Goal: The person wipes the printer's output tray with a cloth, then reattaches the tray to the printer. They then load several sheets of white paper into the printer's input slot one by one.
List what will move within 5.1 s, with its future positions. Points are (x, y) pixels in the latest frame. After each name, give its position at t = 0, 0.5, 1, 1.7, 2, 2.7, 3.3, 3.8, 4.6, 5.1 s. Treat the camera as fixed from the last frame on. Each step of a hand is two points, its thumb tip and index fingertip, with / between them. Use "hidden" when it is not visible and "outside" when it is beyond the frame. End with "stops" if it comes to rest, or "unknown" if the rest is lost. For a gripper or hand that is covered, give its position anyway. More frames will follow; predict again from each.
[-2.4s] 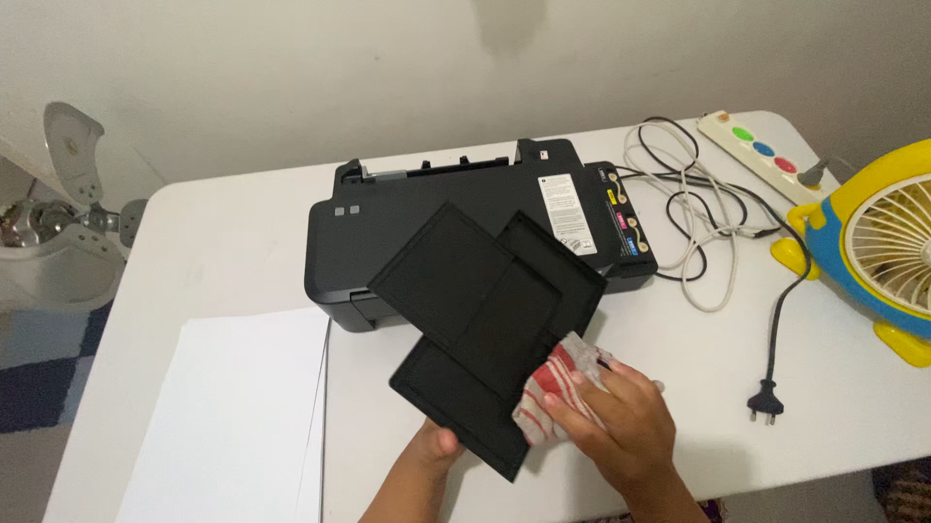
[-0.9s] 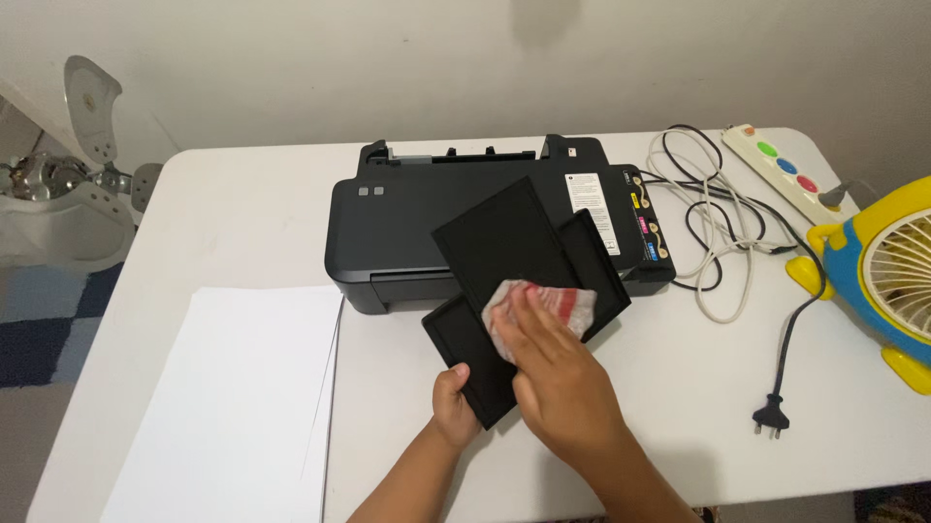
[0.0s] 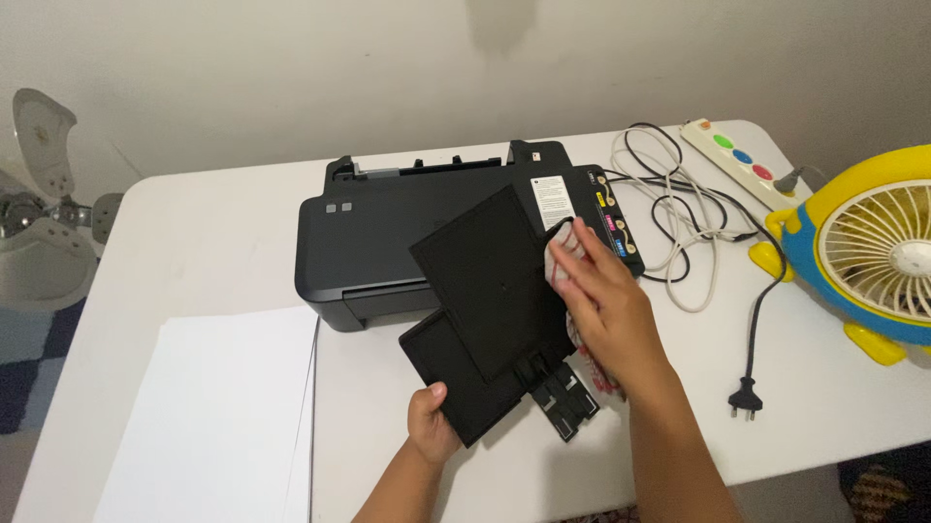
black plastic printer tray: (499, 323) (505, 323) (513, 338) (455, 308) (453, 307) (461, 306) (471, 309) (460, 300) (459, 300) (468, 305)
red and white striped cloth: (576, 298) (595, 290) (606, 306) (550, 280) (527, 303) (527, 303) (528, 320) (503, 315) (491, 320) (504, 338)
left hand: (444, 386)/(489, 365) (445, 380)/(484, 357) (447, 392)/(490, 374) (403, 388)/(429, 344) (403, 383)/(432, 340) (413, 378)/(449, 348) (421, 380)/(442, 348) (414, 377)/(431, 336) (416, 378)/(424, 334) (420, 375)/(438, 337)
right hand: (559, 282)/(551, 242) (585, 240)/(586, 233) (570, 263)/(576, 246) (539, 285)/(543, 265) (527, 314)/(519, 300) (527, 316)/(521, 302) (531, 328)/(530, 330) (499, 326)/(500, 314) (483, 342)/(487, 325) (498, 358)/(506, 350)

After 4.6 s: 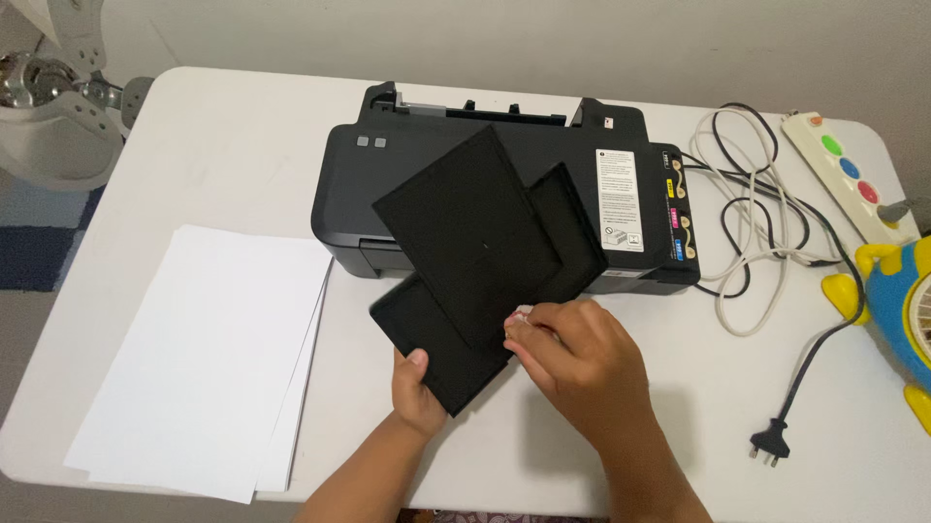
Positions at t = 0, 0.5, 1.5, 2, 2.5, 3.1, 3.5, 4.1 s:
black plastic printer tray: (486, 280) (495, 289) (500, 282) (496, 267) (475, 265) (444, 265) (428, 276) (478, 258)
red and white striped cloth: (519, 320) (530, 341) (506, 331) (499, 379) (402, 321) (357, 327) (421, 365) (504, 412)
left hand: (423, 355)/(440, 308) (427, 355)/(454, 315) (443, 366)/(473, 318) (416, 343)/(460, 333) (392, 367)/(414, 273) (363, 426)/(407, 276) (305, 446)/(367, 268) (395, 332)/(434, 314)
right hand: (505, 342)/(514, 324) (518, 361)/(529, 355) (494, 354)/(499, 345) (453, 412)/(448, 381) (411, 335)/(401, 318) (372, 352)/(344, 340) (390, 391)/(371, 379) (448, 425)/(433, 410)

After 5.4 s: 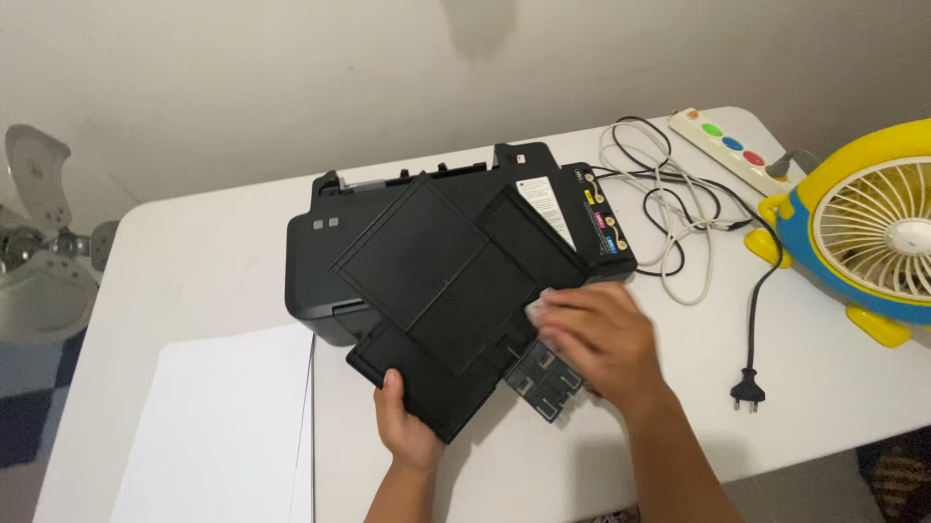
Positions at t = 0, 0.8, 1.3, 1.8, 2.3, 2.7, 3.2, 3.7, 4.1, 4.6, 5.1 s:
black plastic printer tray: (463, 308) (487, 318) (495, 327) (497, 331) (492, 318) (489, 303) (485, 317) (467, 318) (474, 321) stops
red and white striped cloth: (544, 312) (528, 229) (451, 289) (452, 287) (465, 329) (501, 350) (523, 340) (517, 296) (527, 325) (502, 352) (551, 326)
left hand: (393, 373)/(423, 342) (410, 370)/(443, 353) (426, 370)/(452, 352) (414, 362)/(453, 345) (386, 368)/(418, 325) (396, 351)/(443, 340) (409, 354)/(445, 347) (395, 363)/(435, 348) (394, 359)/(434, 340) (398, 360)/(438, 356) (399, 362)/(437, 352)
right hand: (547, 330)/(549, 318) (522, 245)/(527, 231) (437, 321)/(434, 305) (409, 329)/(371, 320) (408, 369)/(365, 351) (447, 413)/(398, 398) (501, 314)/(490, 297) (505, 276)/(499, 263) (527, 324)/(524, 313) (502, 374)/(501, 356) (540, 337)/(539, 322)

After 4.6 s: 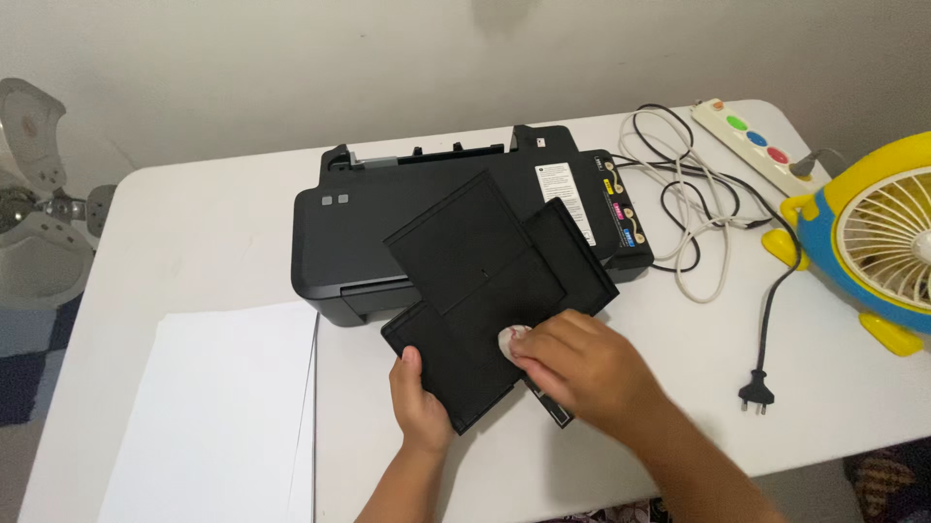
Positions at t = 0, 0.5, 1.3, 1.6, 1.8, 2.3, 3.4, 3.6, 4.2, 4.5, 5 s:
black plastic printer tray: (495, 307) (490, 306) (491, 313) (494, 313) (501, 317) (510, 326) (479, 317) (485, 314) (506, 336) (518, 396) (504, 447)
red and white striped cloth: (519, 344) (570, 320) (558, 308) (559, 302) (614, 355) (600, 311) (608, 335) (622, 323) (634, 329) (628, 349) (591, 379)
left hand: (408, 346)/(448, 343) (409, 348)/(447, 339) (417, 355)/(453, 353) (420, 351)/(455, 343) (421, 352)/(456, 342) (436, 368)/(463, 379) (393, 361)/(430, 367) (395, 356)/(434, 349) (420, 361)/(449, 347) (416, 350)/(478, 337) (467, 329)/(525, 332)
right hand: (518, 366)/(519, 348) (557, 330)/(557, 315) (545, 308)/(544, 296) (546, 304)/(543, 289) (588, 296)/(577, 288) (563, 255)/(583, 245) (602, 264)/(606, 272) (629, 251)/(625, 256) (602, 274)/(598, 255) (580, 319)/(566, 296) (531, 357)/(532, 344)

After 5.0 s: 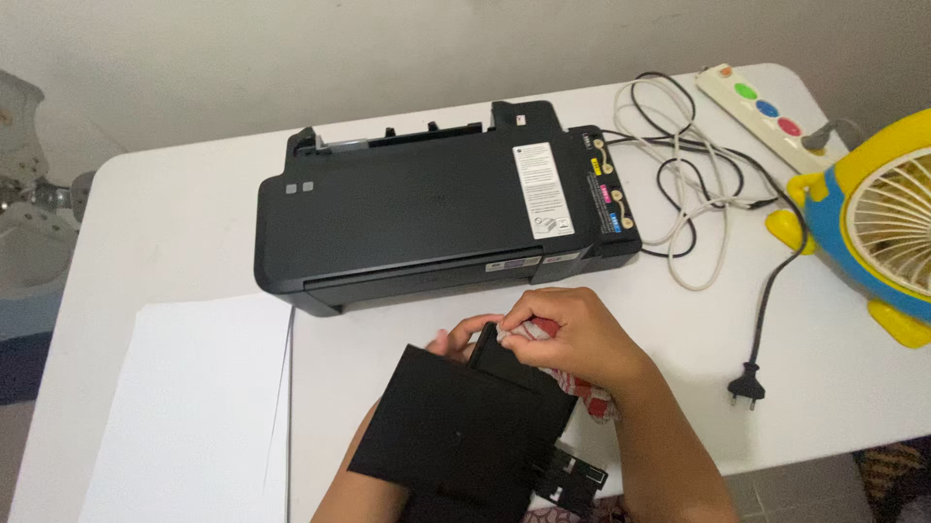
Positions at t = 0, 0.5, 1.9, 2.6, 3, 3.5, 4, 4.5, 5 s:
black plastic printer tray: (477, 439) (486, 460) (481, 369) (485, 280) (480, 287) (474, 292) (508, 320) (516, 325) (473, 291)
red and white striped cloth: (567, 370) (559, 388) (588, 331) (609, 290) (486, 289) (474, 297) (485, 285) (471, 312) (481, 349)
left hand: (440, 318)/(505, 319) (473, 347)/(490, 336) (399, 331)/(448, 328) (425, 336)/(470, 309) (429, 330)/(470, 314) (385, 329)/(450, 302) (473, 373)/(487, 334) (450, 393)/(488, 327) (359, 395)/(459, 325)
right hand: (506, 347)/(508, 333) (495, 354)/(494, 346) (562, 285)/(571, 272) (649, 228)/(678, 226) (485, 310)/(485, 303) (486, 339)/(445, 325) (506, 311)/(467, 289) (466, 336)/(428, 323) (432, 378)/(397, 360)

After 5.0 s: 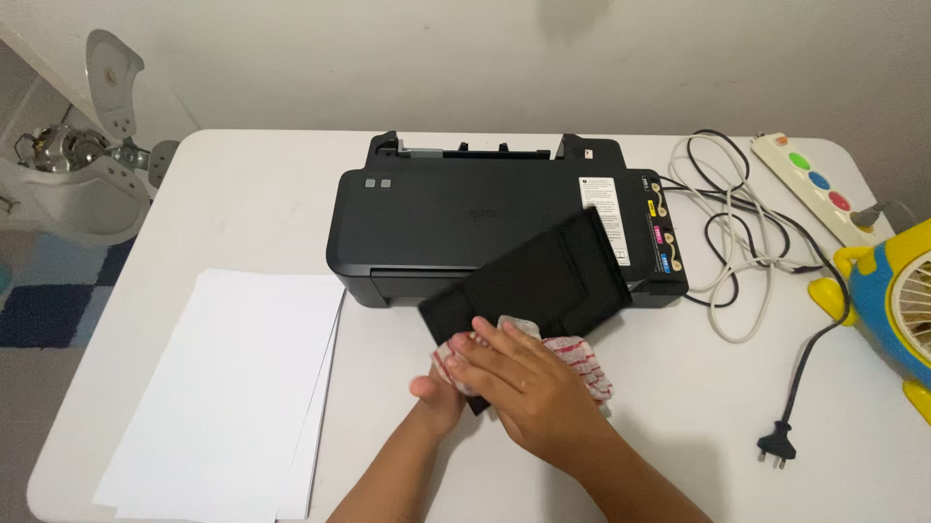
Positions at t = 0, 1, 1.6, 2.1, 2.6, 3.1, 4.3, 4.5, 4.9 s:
black plastic printer tray: (525, 307) (529, 313) (530, 350) (526, 324) (506, 265) (516, 253) (496, 261) stops
red and white striped cloth: (535, 360) (541, 310) (629, 313) (644, 321) (638, 319) (599, 305) (577, 346) (584, 352) (563, 345)
left hand: (408, 388)/(503, 338) (462, 344)/(497, 332) (483, 376)/(502, 351) (470, 364)/(482, 332) (441, 333)/(458, 295) (476, 345)/(479, 301) (451, 347)/(459, 308) (437, 343)/(447, 304) (448, 351)/(454, 311)
right hand: (484, 381)/(455, 358) (548, 326)/(538, 306) (600, 281)/(611, 254) (629, 263)/(642, 249) (636, 280)/(633, 254) (573, 310)/(609, 264) (568, 307)/(571, 297) (565, 337)/(564, 293) (577, 293)/(560, 280)

